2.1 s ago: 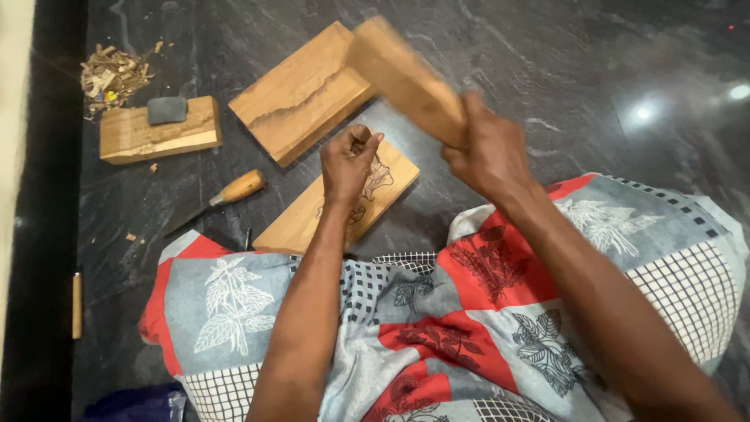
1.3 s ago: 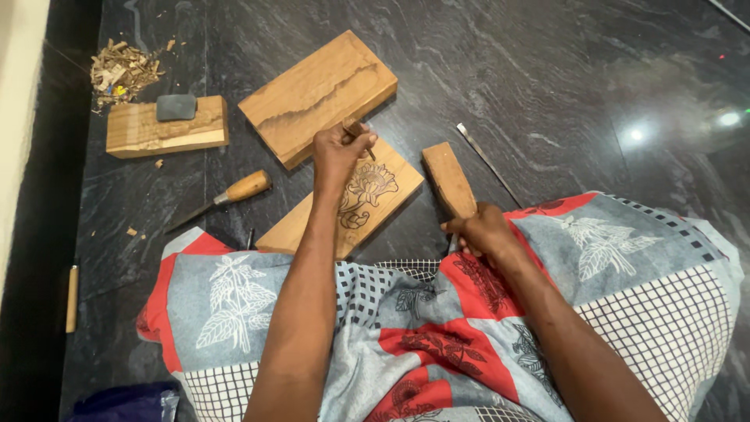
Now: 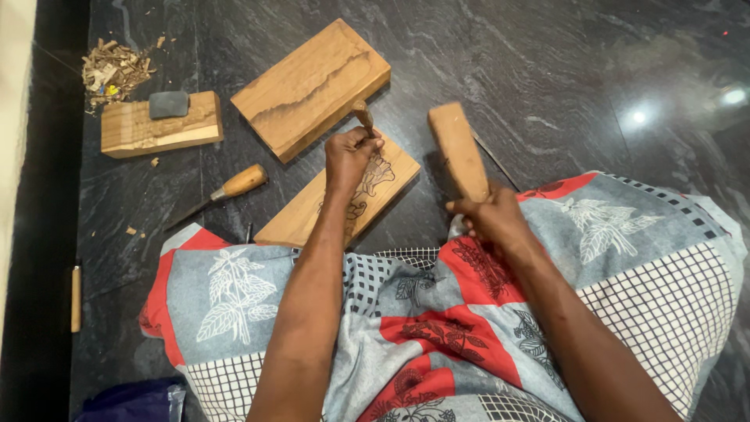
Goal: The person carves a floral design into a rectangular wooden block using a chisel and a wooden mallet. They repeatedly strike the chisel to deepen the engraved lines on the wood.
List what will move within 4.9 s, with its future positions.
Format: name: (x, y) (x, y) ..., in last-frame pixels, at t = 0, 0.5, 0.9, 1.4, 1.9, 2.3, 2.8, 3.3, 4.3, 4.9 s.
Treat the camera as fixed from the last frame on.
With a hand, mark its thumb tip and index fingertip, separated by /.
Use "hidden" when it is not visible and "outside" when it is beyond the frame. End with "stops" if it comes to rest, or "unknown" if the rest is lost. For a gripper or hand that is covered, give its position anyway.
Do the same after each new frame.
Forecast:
wooden block mallet: (461, 157) (512, 98) (415, 137) (485, 103) (525, 75) (404, 81) (462, 97) (453, 95) (440, 106) (438, 174)
small wooden-handled carving chisel: (369, 127) (374, 130) (384, 136) (359, 133) (364, 132) (375, 136) (352, 137) (353, 135) (346, 140) (343, 131)
left hand: (379, 139)/(380, 136) (382, 143)/(381, 140) (381, 151)/(380, 145) (372, 145)/(371, 143) (375, 143)/(374, 140) (381, 145)/(380, 145) (368, 142)/(368, 142) (367, 142)/(369, 142) (360, 143)/(360, 141) (355, 136)/(357, 135)
right hand: (452, 205)/(461, 194) (479, 174)/(517, 151) (458, 171)/(461, 155) (468, 170)/(503, 151) (477, 135)/(530, 112) (446, 136)/(460, 107) (469, 164)/(494, 137) (463, 163)/(489, 137) (460, 167)/(475, 138) (431, 213)/(444, 210)

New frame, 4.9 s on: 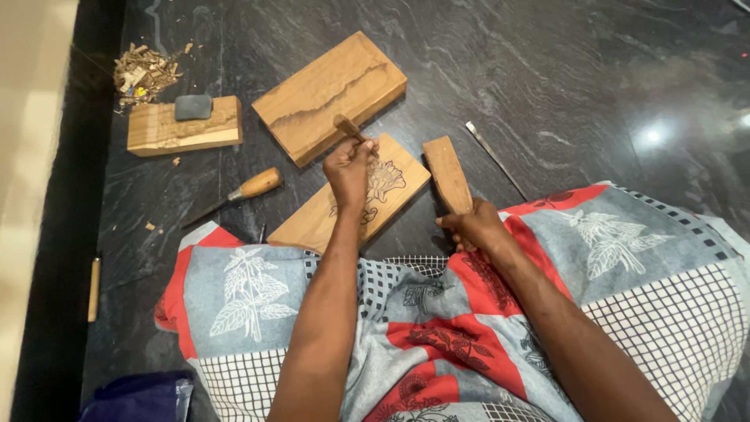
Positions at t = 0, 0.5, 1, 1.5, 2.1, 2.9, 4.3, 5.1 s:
wooden block mallet: (450, 182) (451, 180) (450, 182) (449, 180) (555, 49) (492, 139) (438, 107) (452, 182)
small wooden-handled carving chisel: (357, 136) (366, 141) (366, 141) (365, 141) (382, 143) (364, 141) stops
left hand: (369, 142)/(371, 140) (378, 147)/(376, 147) (377, 149)/(379, 146) (377, 148)/(378, 147) (391, 153)/(388, 150) (376, 146)/(377, 146) stops
right hand: (441, 220)/(454, 218) (440, 219)/(452, 215) (440, 219)/(452, 214) (440, 219)/(453, 214) (468, 98)/(496, 90) (481, 204)/(500, 178) (462, 170)/(478, 133) (452, 227)/(461, 218)

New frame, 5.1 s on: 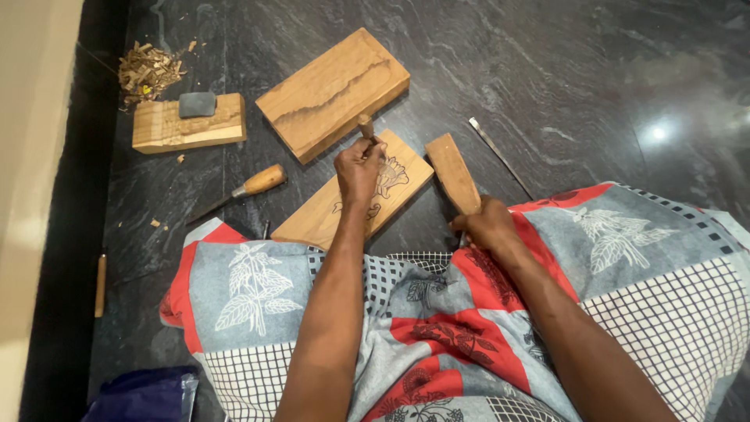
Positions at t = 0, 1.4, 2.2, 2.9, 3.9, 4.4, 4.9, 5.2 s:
wooden block mallet: (455, 179) (456, 178) (516, 80) (480, 115) (416, 119) (477, 94) (477, 91) (407, 94)
small wooden-handled carving chisel: (370, 136) (372, 133) (390, 139) (361, 137) (382, 138) (374, 139) (376, 138) (380, 137)
left hand: (383, 144)/(381, 142) (378, 142)/(386, 137) (391, 150)/(396, 144) (372, 147)/(376, 141) (384, 149)/(390, 143) stops
right hand: (455, 223)/(464, 215) (453, 223)/(464, 215) (475, 143)/(511, 124) (474, 182)/(499, 160) (460, 165)/(469, 140) (482, 165)/(503, 140) (479, 160)/(501, 136) (450, 146)/(460, 115)

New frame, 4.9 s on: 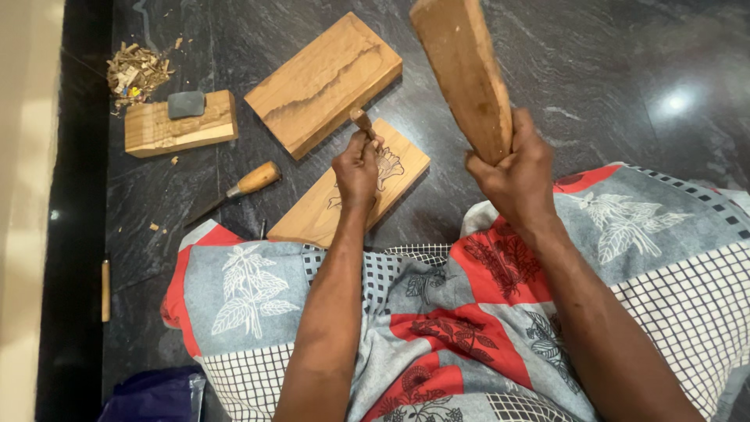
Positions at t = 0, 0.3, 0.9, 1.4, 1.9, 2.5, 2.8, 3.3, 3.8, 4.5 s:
wooden block mallet: (465, 76) (392, 83) (470, 149) (450, 176) (448, 175) (449, 174) (449, 174) (448, 171) (453, 143) (467, 90)
small wooden-handled carving chisel: (368, 130) (372, 129) (349, 134) (353, 140) (353, 137) (361, 138) (354, 143) (347, 139) (344, 139) (353, 137)
left hand: (374, 142)/(376, 134) (377, 144)/(378, 134) (359, 142)/(364, 134) (365, 145)/(361, 145) (366, 144)/(364, 143) (370, 146)/(364, 145) (367, 146)/(364, 153) stops
right hand: (471, 150)/(493, 123) (441, 136)/(448, 103) (467, 208)/(477, 191) (440, 212)/(448, 212) (439, 213)/(446, 209) (439, 212)/(449, 209) (439, 212)/(449, 209) (440, 214)/(449, 208) (451, 203)/(459, 182) (462, 168)/(490, 141)

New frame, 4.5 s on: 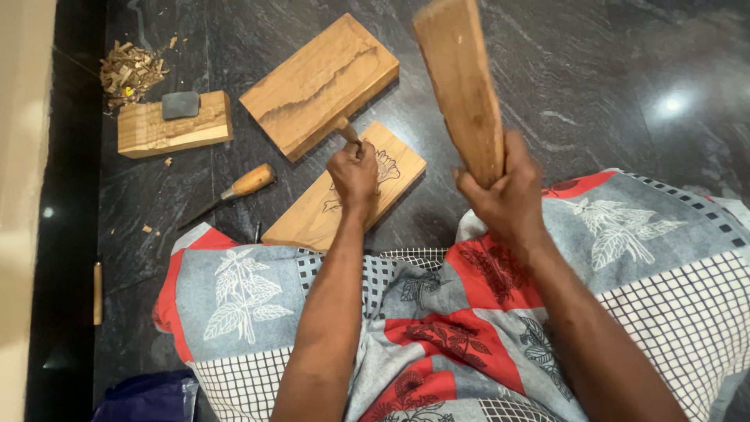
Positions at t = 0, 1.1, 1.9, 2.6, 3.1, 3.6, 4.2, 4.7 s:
wooden block mallet: (464, 91) (485, 66) (407, 66) (483, 80) (475, 85) (470, 84) (462, 75) (385, 82)
right hand: (458, 169)/(486, 143) (486, 132)/(519, 111) (459, 131)/(469, 99) (497, 149)/(520, 125) (491, 150)/(514, 126) (490, 152)/(511, 127) (485, 138)/(509, 114) (450, 117)/(449, 100)

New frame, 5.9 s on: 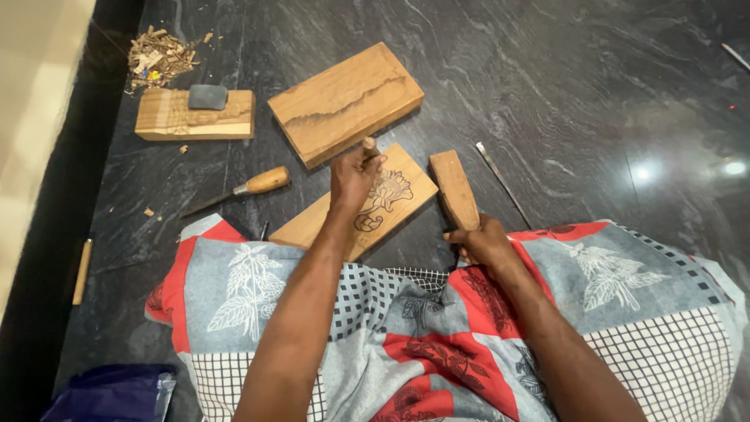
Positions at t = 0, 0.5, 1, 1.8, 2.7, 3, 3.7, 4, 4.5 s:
wooden block mallet: (457, 193) (454, 194) (454, 193) (577, 116) (490, 129) (480, 133) (472, 136) (506, 116) (468, 151)
small wooden-handled carving chisel: (370, 151) (370, 150) (373, 151) (390, 162) (365, 146) (367, 147) (378, 148) (399, 158) (350, 137)
left hand: (383, 158)/(379, 161) (385, 157)/(385, 158) (386, 161)/(386, 162) (393, 165)/(394, 158) (378, 157)/(376, 156) (380, 157)/(378, 156) (386, 159)/(385, 157) (396, 165)/(392, 165) (369, 148)/(370, 151)
right hand: (447, 235)/(457, 227) (446, 235)/(454, 228) (447, 234)/(456, 228) (508, 189)/(558, 171) (472, 185)/(505, 176) (467, 188)/(497, 176) (462, 192)/(494, 179) (473, 178)/(513, 164) (460, 206)/(488, 189)

